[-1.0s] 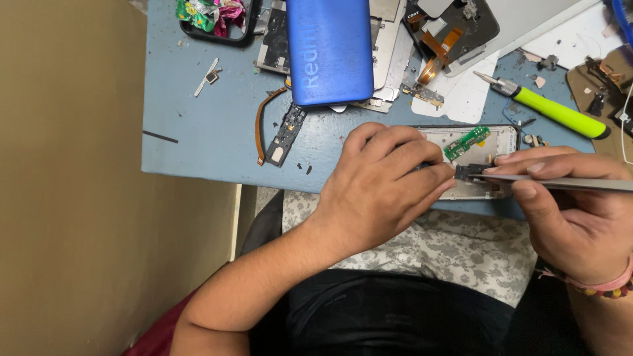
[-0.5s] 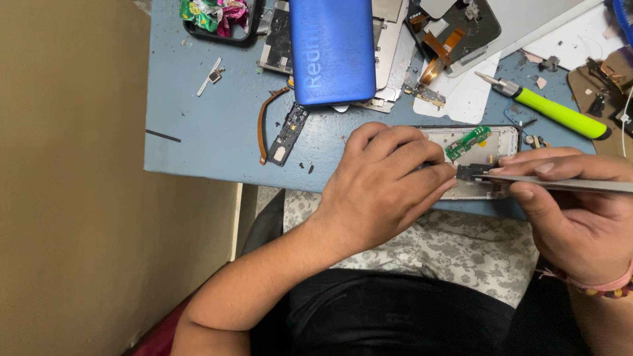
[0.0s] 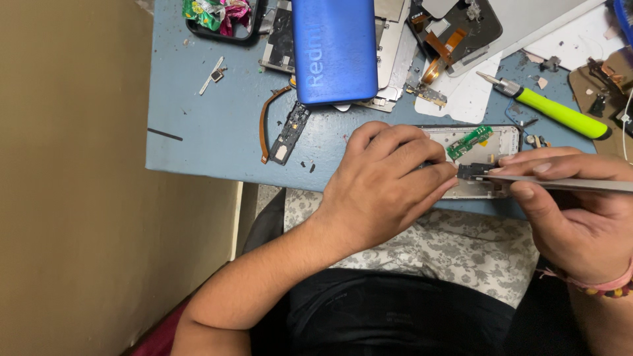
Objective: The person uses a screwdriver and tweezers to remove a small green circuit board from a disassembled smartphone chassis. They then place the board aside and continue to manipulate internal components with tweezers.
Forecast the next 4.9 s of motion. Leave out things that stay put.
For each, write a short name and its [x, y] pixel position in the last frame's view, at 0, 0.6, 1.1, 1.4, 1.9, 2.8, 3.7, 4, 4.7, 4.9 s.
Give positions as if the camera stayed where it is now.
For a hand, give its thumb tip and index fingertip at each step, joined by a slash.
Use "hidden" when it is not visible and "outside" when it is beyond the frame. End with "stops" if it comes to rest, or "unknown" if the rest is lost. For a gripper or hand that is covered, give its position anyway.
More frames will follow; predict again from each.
metal tweezers: [562, 183] [559, 183] [560, 186] [560, 187] [555, 185] [550, 154] [549, 160] [549, 166] [551, 209] [550, 211]
right hand: [520, 183]/[547, 169] [518, 184]/[544, 172] [525, 184]/[551, 175] [528, 185]/[556, 176] [512, 185]/[539, 169] [507, 162]/[521, 145] [514, 169]/[531, 150] [522, 170]/[542, 161] [501, 193]/[552, 187] [503, 193]/[552, 187]

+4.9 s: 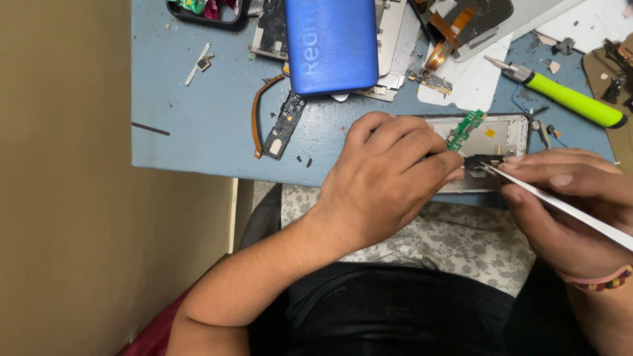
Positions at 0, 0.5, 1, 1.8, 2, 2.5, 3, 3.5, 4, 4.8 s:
metal tweezers: [560, 205] [556, 219] [562, 202] [569, 186] [582, 176] [581, 183] [584, 187] [581, 205] [581, 193] [524, 128]
small green circuit board: [465, 130] [465, 129] [467, 126] [467, 123] [469, 123] [475, 124] [486, 129] [486, 135] [492, 141] [482, 135]
right hand: [509, 186]/[563, 180] [492, 190]/[531, 184] [509, 182]/[549, 180] [538, 179]/[561, 174] [551, 173]/[551, 172] [543, 171]/[583, 169] [536, 172]/[579, 174] [516, 175]/[561, 178] [561, 187]/[576, 188] [492, 153]/[508, 119]

